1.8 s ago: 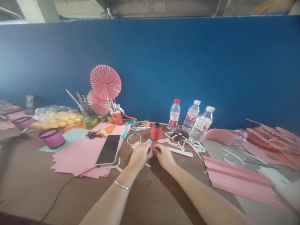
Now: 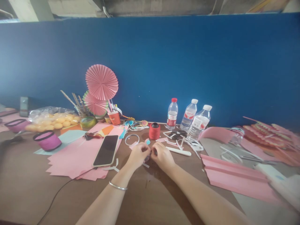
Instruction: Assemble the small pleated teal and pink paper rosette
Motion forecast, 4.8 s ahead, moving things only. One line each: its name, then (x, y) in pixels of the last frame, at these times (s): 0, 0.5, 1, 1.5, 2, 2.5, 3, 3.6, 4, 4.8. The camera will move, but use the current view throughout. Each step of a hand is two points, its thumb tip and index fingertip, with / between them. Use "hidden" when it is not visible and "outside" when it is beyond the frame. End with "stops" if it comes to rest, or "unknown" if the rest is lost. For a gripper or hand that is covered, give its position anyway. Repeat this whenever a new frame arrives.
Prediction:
small pleated teal and pink paper rosette: (147, 157) (147, 156) (147, 157) (152, 150) (152, 150) (153, 149) (150, 151) (151, 155) (150, 154) (153, 152)
left hand: (149, 151)/(150, 155) (148, 148)/(149, 153) (149, 149)/(149, 151) (149, 151)/(150, 152) (148, 151)/(150, 153) (148, 150)/(150, 152) (148, 149)/(150, 150) (150, 150)/(152, 153) (149, 148)/(151, 149) (151, 149)/(154, 148)
right hand: (155, 152)/(153, 153) (154, 150)/(152, 151) (156, 147)/(154, 149) (157, 147)/(154, 149) (157, 148)/(155, 150) (157, 147)/(155, 149) (154, 149)/(153, 151) (153, 147)/(152, 149) (152, 148)/(150, 147) (156, 146)/(155, 148)

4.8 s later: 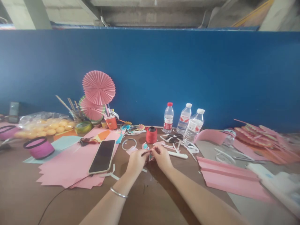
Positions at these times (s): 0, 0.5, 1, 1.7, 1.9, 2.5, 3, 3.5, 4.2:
small pleated teal and pink paper rosette: (150, 156) (151, 156) (151, 153) (151, 160) (150, 160) (150, 159) (144, 159) (150, 159) (150, 158)
left hand: (148, 153)/(151, 152) (148, 153)/(151, 153) (147, 153)/(148, 156) (147, 153)/(151, 149) (146, 154)/(149, 146) (145, 153)/(148, 146) (141, 149)/(143, 146) (148, 154)/(150, 155) (147, 152)/(147, 154)
right hand: (153, 150)/(153, 152) (152, 150)/(151, 151) (153, 149)/(152, 151) (151, 155)/(150, 154) (151, 155)/(149, 155) (150, 155)/(149, 157) (149, 154)/(149, 157) (151, 154)/(150, 156) (151, 152)/(149, 151)

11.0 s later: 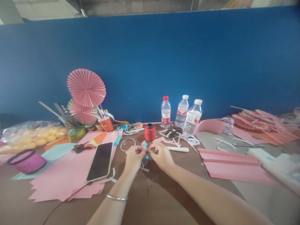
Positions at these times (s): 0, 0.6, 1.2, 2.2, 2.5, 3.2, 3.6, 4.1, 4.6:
small pleated teal and pink paper rosette: (146, 157) (146, 158) (148, 157) (149, 154) (146, 159) (146, 158) (149, 153) stops
right hand: (152, 151)/(150, 152) (151, 153)/(152, 154) (153, 148)/(151, 149) (154, 148)/(153, 148) (150, 151)/(148, 150) (150, 152)/(149, 146) (152, 150)/(151, 146) (153, 147)/(155, 143) (154, 146)/(157, 142)

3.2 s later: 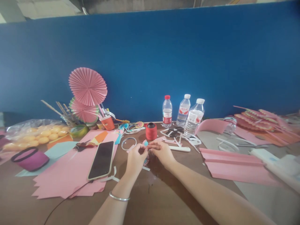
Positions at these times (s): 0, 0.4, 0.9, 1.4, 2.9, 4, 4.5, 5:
small pleated teal and pink paper rosette: (147, 157) (150, 152) (151, 148) (152, 150) (147, 153) (151, 150) stops
left hand: (147, 150)/(147, 152) (146, 150)/(148, 151) (148, 151)/(148, 153) (146, 155)/(147, 155) (146, 147)/(147, 148) (149, 149)/(149, 144) (149, 152)/(151, 152) (149, 150)/(151, 153)
right hand: (152, 151)/(151, 145) (154, 149)/(152, 145) (154, 146)/(156, 142) (156, 145)/(158, 141) (154, 146)/(153, 144) (152, 145)/(151, 146) stops

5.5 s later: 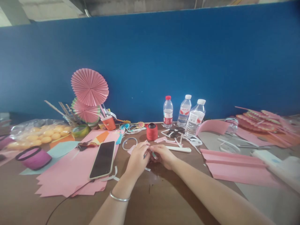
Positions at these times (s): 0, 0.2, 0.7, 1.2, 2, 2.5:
left hand: (149, 152)/(152, 151) (147, 150)/(149, 151) (148, 148)/(149, 149) (150, 148)/(150, 151) (150, 148)/(150, 153) (153, 151)/(149, 146)

